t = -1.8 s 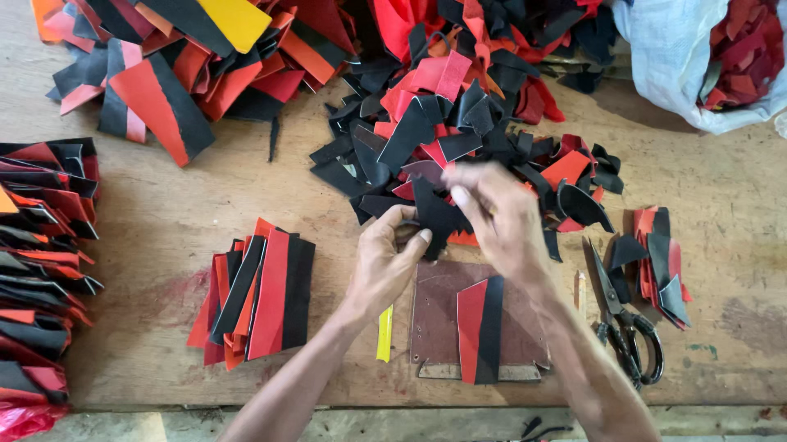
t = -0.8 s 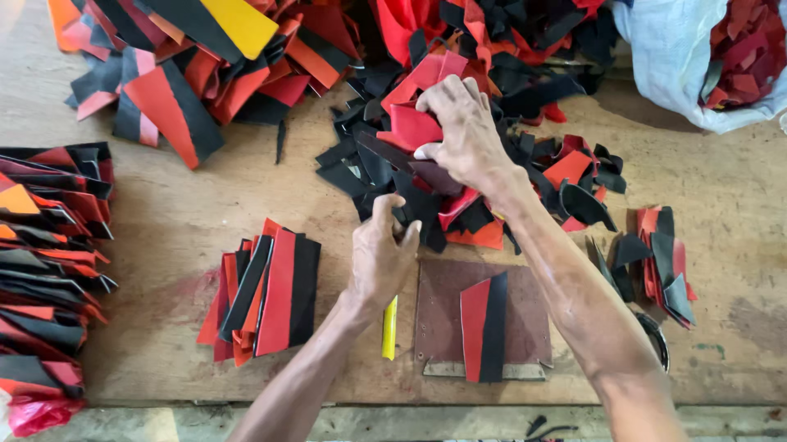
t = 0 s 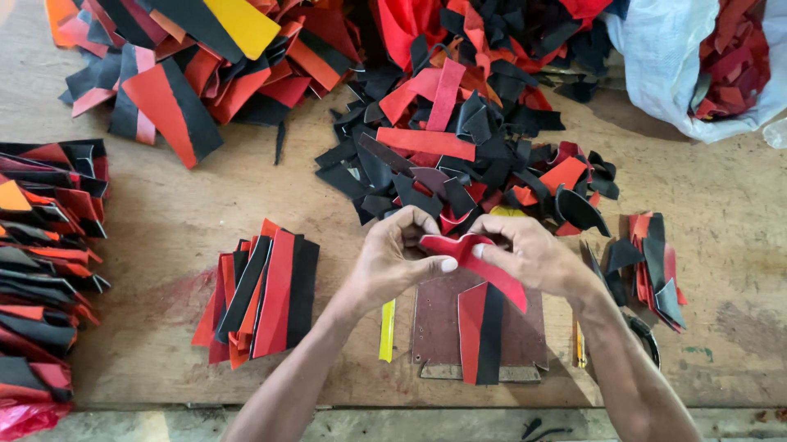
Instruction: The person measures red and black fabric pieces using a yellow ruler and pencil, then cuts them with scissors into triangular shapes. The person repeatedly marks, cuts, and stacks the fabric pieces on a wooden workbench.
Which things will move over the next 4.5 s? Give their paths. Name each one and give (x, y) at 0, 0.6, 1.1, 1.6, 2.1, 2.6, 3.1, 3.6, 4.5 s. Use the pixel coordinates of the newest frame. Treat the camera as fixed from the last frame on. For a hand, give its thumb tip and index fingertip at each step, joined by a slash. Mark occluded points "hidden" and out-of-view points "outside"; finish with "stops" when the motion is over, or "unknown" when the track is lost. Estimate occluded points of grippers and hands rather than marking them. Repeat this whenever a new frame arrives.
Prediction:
tapered red fabric strip: (425, 83) (425, 83) (425, 83) (425, 83) (425, 83) (425, 83) (425, 83) (425, 83) (472, 103)
curved red fabric piece with white edge: (473, 260) (446, 217) (457, 226) (456, 231) (456, 230) (454, 234) (451, 228) (442, 206) (437, 211)
orange-red rectangular fabric strip: (425, 144) (418, 126) (481, 104) (505, 85) (526, 120) stops
dark purple fabric scrap: (427, 178) (427, 178) (427, 178) (427, 178) (446, 169) (464, 173) stops
folded red and black fabric scrap: hidden hidden hidden hidden hidden (554, 171) (486, 167) (542, 177) (542, 177)
left hand: (457, 262)/(440, 236) (419, 231)/(419, 214) (419, 237)/(423, 223) (413, 239)/(432, 210) (413, 242)/(433, 211) (407, 239)/(431, 216) (405, 238)/(423, 211) (407, 223)/(414, 202) (400, 215)/(400, 193)
right hand: (475, 250)/(472, 241) (429, 188)/(419, 141) (496, 161)/(481, 122) (504, 136)/(511, 100) (486, 202)/(491, 187) (529, 186)/(532, 173) (493, 170)/(502, 161) (516, 325)/(521, 322) (499, 87)/(509, 81)

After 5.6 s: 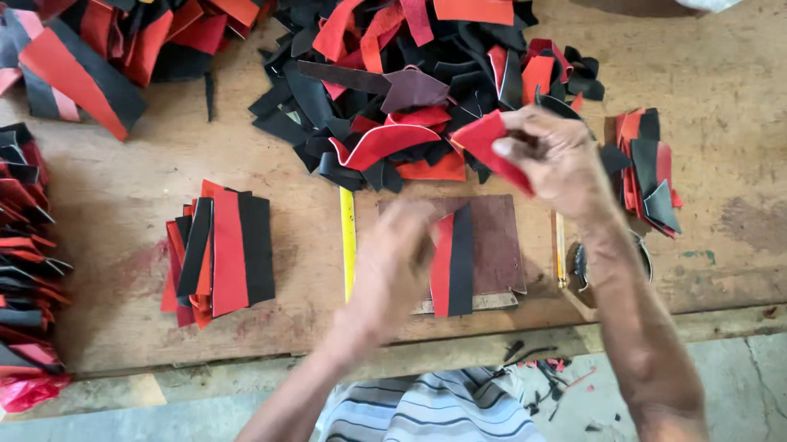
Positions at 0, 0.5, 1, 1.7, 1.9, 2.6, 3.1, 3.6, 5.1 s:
tapered red fabric strip: (492, 147) (448, 191) (439, 200) (443, 206) (440, 204) (444, 198) (430, 199) (440, 197) (448, 195)
left hand: (424, 244)/(432, 214) (462, 292)/(469, 236) (470, 285)/(469, 235) (457, 285)/(464, 227) (458, 287)/(465, 228) (459, 283)/(463, 228) (464, 283)/(461, 234) (461, 281)/(460, 226) (437, 274)/(442, 231)
right hand: (495, 145)/(490, 128) (452, 184)/(440, 174) (449, 191)/(437, 182) (450, 197)/(438, 186) (450, 193)/(438, 182) (488, 179)/(461, 174) (465, 209)/(439, 197) (461, 189)/(446, 172) (459, 253)/(456, 214)

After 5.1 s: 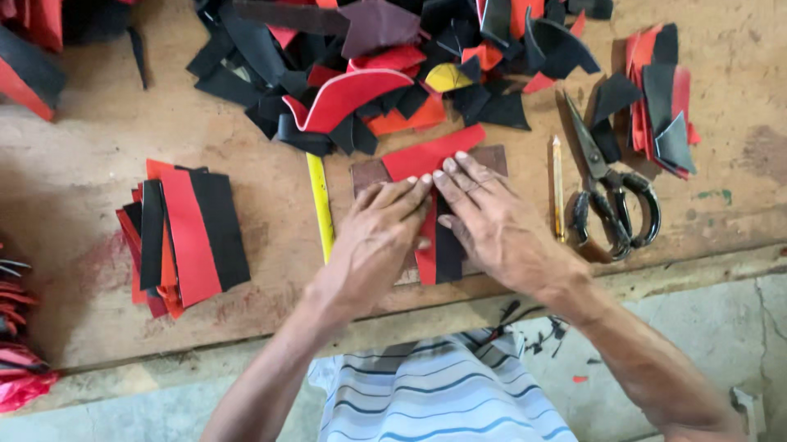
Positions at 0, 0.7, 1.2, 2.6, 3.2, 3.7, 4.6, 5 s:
yellow ruler: (321, 206) (321, 206) (321, 206) (321, 206) (321, 206) (309, 215) (298, 250) (297, 263)
left hand: (425, 241)/(429, 194) (419, 255)/(422, 203) (408, 254)/(420, 212) (396, 180)/(392, 150) (400, 177)/(405, 156) (320, 229)/(297, 215) (301, 211)/(292, 131) (314, 209)/(292, 146)
right hand: (448, 217)/(444, 174) (426, 266)/(432, 172) (426, 263)/(427, 177) (420, 266)/(425, 177) (421, 266)/(416, 182) stops

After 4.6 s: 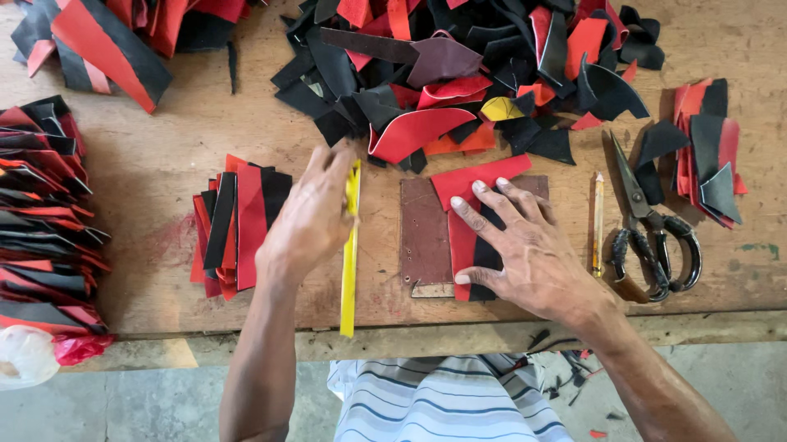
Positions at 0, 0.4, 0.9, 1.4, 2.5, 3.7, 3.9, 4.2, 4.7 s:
yellow ruler: (350, 248) (350, 259) (443, 252) stops
left hand: (352, 217)/(353, 146) (363, 216)/(352, 159) (445, 188)/(435, 165) (437, 272)/(425, 184) (444, 280)/(437, 187) (442, 281)/(436, 193) (444, 280)/(434, 186) (443, 280)/(436, 188) (445, 280)/(436, 194)

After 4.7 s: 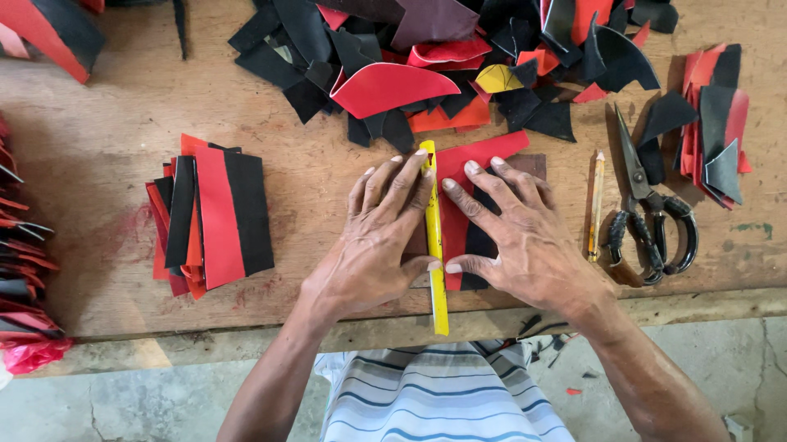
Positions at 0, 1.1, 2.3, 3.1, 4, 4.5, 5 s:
yellow pencil: (596, 205) (596, 205) (584, 166) (510, 200) (464, 191) (606, 169) (501, 159)
left hand: (436, 271)/(428, 177) (439, 263)/(448, 184) (439, 267)/(453, 194) (441, 265)/(456, 187) (444, 264)/(454, 195) (443, 264)/(456, 189) (443, 268)/(451, 203)
right hand: (445, 274)/(449, 184) (447, 271)/(465, 163) (521, 186)/(530, 163) (490, 226)/(494, 184) (464, 241)/(464, 168) (523, 177)/(515, 174) (462, 184)/(464, 170)

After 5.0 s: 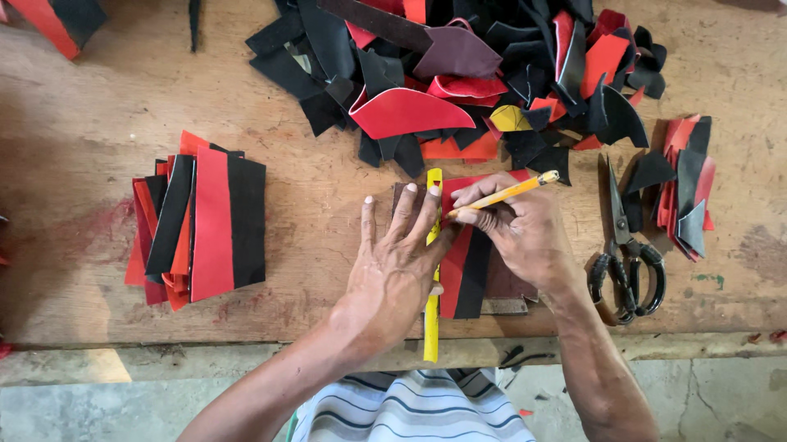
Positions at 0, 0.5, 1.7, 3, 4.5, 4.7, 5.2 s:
yellow ruler: (433, 265) (433, 265) (433, 265) (433, 272) (358, 270) (442, 195) (470, 253)
yellow pencil: (502, 195) (498, 193) (496, 191) (603, 187) stops
left hand: (437, 293)/(449, 231) (437, 292)/(457, 215) (437, 292)/(452, 225) (441, 298)/(458, 216) (440, 272)/(444, 229) (444, 267)/(450, 220) (445, 289)/(460, 221)
right hand: (464, 215)/(466, 201) (456, 209)/(462, 199) (459, 210)/(463, 198) (473, 236)/(473, 206) (354, 149)/(361, 129) (505, 13)/(515, 1) (467, 163)/(472, 151)

